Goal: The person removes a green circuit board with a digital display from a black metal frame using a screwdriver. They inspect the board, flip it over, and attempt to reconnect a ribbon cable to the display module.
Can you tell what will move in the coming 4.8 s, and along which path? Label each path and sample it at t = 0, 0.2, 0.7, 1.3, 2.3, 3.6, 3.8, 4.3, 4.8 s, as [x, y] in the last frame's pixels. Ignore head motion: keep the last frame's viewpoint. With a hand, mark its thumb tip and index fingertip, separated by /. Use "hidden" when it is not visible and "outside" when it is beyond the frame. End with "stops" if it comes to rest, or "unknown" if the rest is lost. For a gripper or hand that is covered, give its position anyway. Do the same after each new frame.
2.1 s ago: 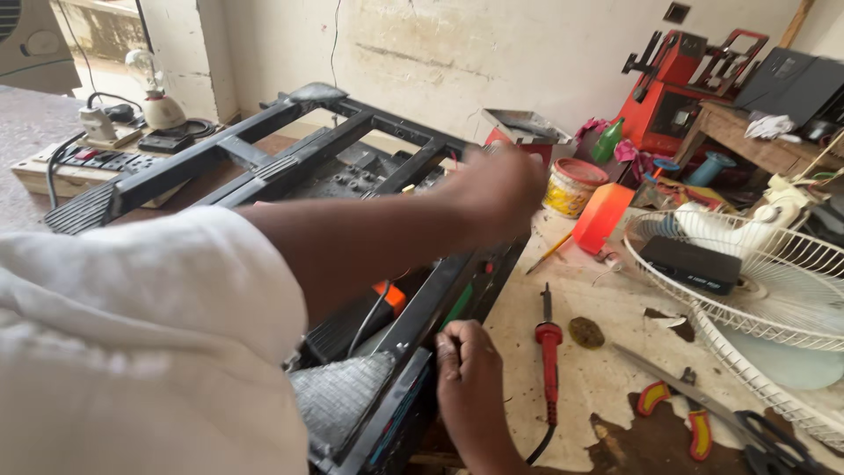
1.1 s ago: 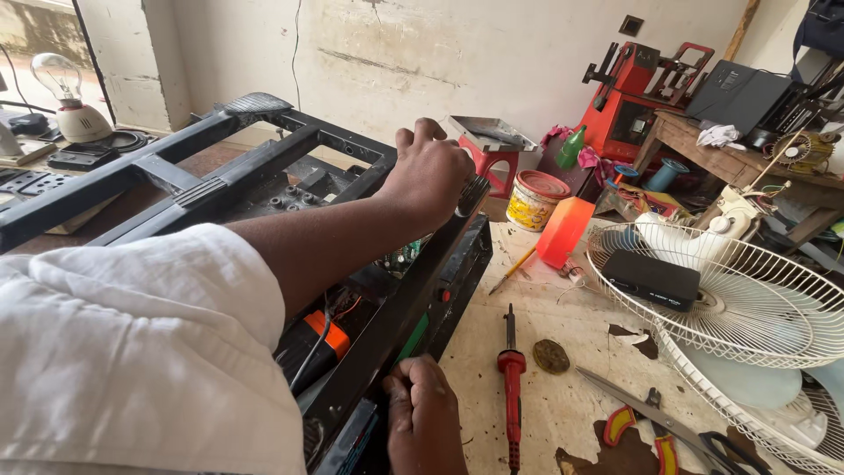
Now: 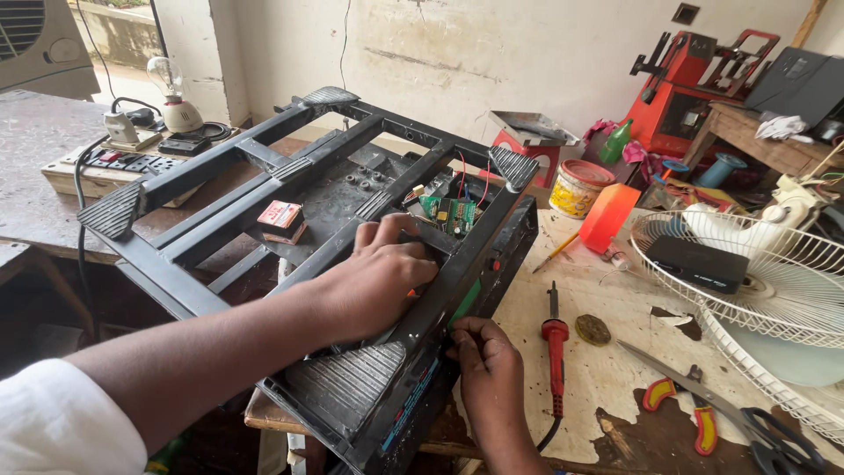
left hand: [414, 296]/[432, 276] [407, 288]/[437, 268] [480, 217]/[471, 223] [458, 245]/[474, 240] [420, 309]/[422, 301] [427, 316]/[434, 306] [435, 316]/[447, 304] [448, 303]/[452, 288] [459, 304]/[465, 282]
right hand: [458, 334]/[450, 328] [462, 333]/[454, 327] [456, 332]/[450, 326] [455, 337]/[447, 334] [449, 336]/[444, 330] [452, 340]/[449, 329] [462, 340]/[455, 329] [485, 295]/[489, 274] [482, 297]/[489, 271]

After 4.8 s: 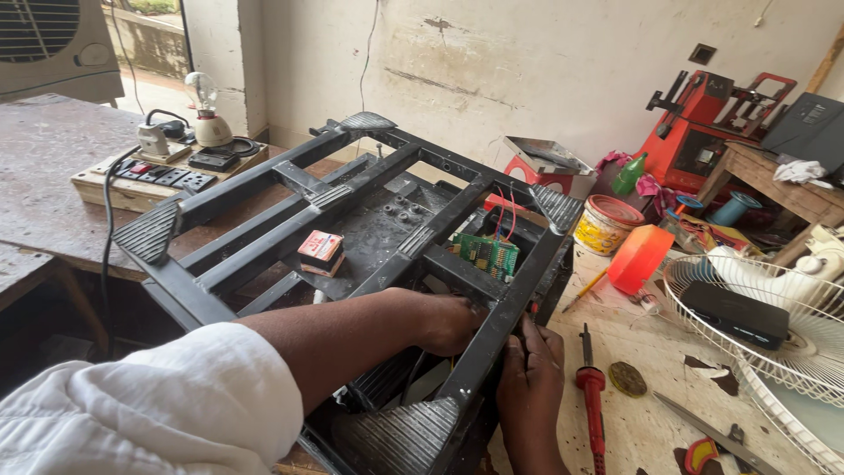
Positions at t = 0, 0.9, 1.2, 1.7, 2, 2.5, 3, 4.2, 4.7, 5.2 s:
red soldering iron: [591, 391] [591, 391] [587, 392] [590, 420] [561, 343] [448, 307] [90, 100] outside hidden hidden
left hand: [490, 345]/[494, 321] [481, 352]/[487, 337] [487, 347]/[492, 333] [473, 345]/[479, 327] [442, 348]/[450, 342] [383, 428]/[355, 429] outside/[22, 206] outside unknown
right hand: [515, 340]/[522, 312] [593, 401]/[622, 439] [579, 409]/[590, 438] [557, 455]/[546, 451] [532, 380]/[513, 380] [420, 329]/[406, 347] [412, 365]/[422, 322] [424, 350]/[450, 297] [351, 366]/[392, 309] [350, 366]/[388, 316]

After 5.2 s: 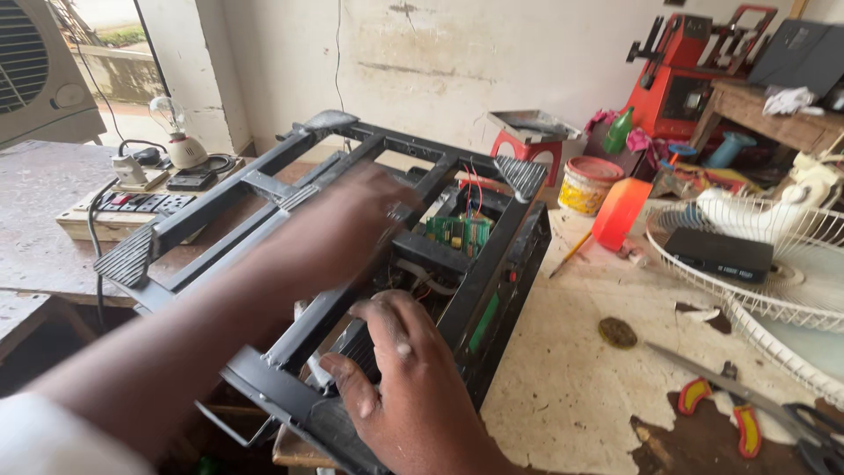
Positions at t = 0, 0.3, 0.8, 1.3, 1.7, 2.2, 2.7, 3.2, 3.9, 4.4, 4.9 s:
long yellow-sleeved screwdriver: [576, 248] [576, 248] [576, 248] [576, 248] [576, 248] [583, 257] [573, 271] [615, 262] [737, 235] [639, 304] [597, 252]
red-orange plastic bowl: [620, 214] [620, 214] [620, 214] [620, 214] [620, 214] [623, 220] [600, 232] [590, 263] stops
left hand: [372, 229]/[383, 224] [436, 260]/[432, 258] [438, 324]/[449, 311] [467, 326]/[477, 309] [469, 336]/[481, 313] [480, 328]/[491, 302] [482, 326]/[492, 301] [484, 327]/[497, 305] [483, 321]/[495, 302] [483, 315]/[491, 294] [477, 315]/[482, 306]
right hand: [328, 359]/[362, 307] [341, 345]/[368, 321] [589, 286]/[587, 277] [572, 318]/[573, 278] [569, 327]/[555, 273] [574, 327]/[564, 295] [558, 312]/[575, 302] [632, 263]/[611, 259] [843, 194]/[810, 218] [663, 255]/[655, 258] [623, 302]/[603, 278]

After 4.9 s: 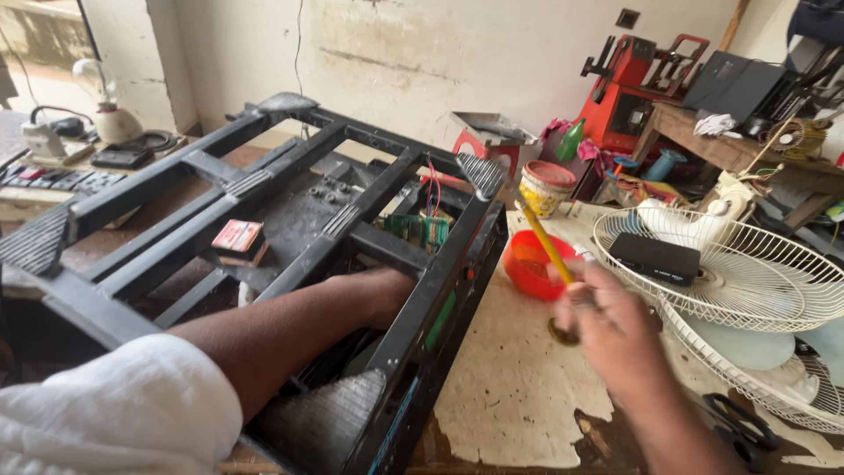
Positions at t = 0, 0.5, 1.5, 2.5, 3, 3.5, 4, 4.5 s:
long yellow-sleeved screwdriver: [551, 253] [593, 316] [579, 316] [581, 301] [577, 303] [583, 302] [572, 295] [572, 305]
right hand: [571, 302]/[555, 279] [585, 323]/[607, 325] [577, 322]/[591, 327] [571, 307]/[586, 300] [567, 308]/[578, 308] [556, 301]/[566, 305] [551, 291]/[564, 297] [543, 305]/[554, 312]

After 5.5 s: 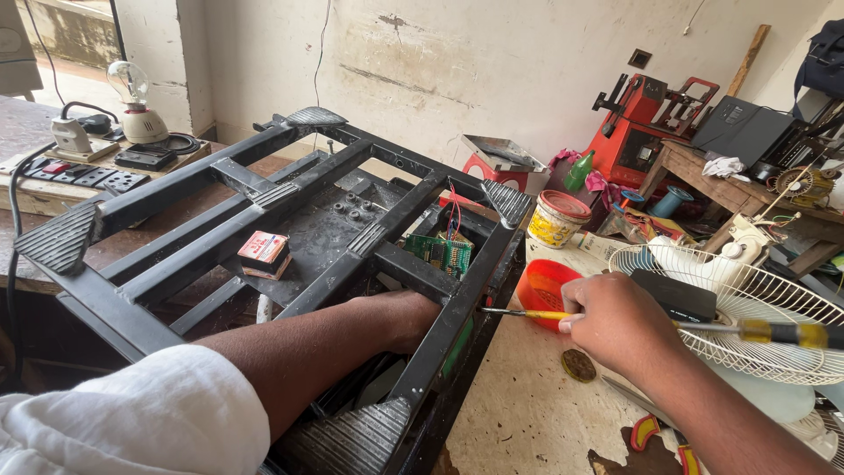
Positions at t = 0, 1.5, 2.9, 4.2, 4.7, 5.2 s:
long yellow-sleeved screwdriver: [600, 319] [628, 325] [628, 326] [632, 339] [614, 434] [610, 441]
right hand: [565, 328]/[578, 327] [551, 316]/[550, 317] [534, 320]/[537, 324] [538, 323]/[542, 326] [538, 377]/[531, 371] [524, 374]/[532, 374]

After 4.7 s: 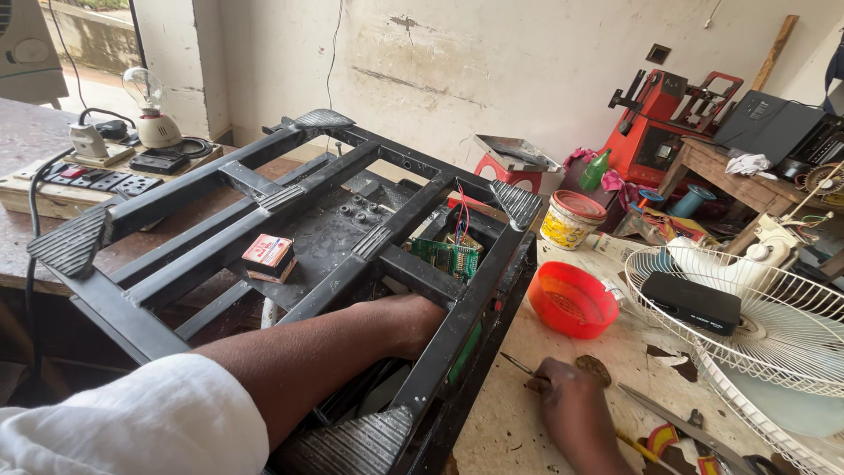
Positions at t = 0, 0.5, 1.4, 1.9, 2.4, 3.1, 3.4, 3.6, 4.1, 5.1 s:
left hand: [456, 349]/[461, 325] [457, 353]/[462, 327] [456, 330]/[455, 310] [437, 330]/[436, 297] [450, 338]/[447, 306] [432, 369]/[432, 348] [425, 364]/[430, 350] [420, 347]/[420, 336] [400, 322]/[407, 325] [375, 300]/[378, 294]
right hand: [551, 383]/[543, 376] [536, 379]/[544, 380] [530, 377]/[542, 383] [531, 380]/[539, 380] [544, 384]/[545, 370] [532, 380]/[542, 374] stops

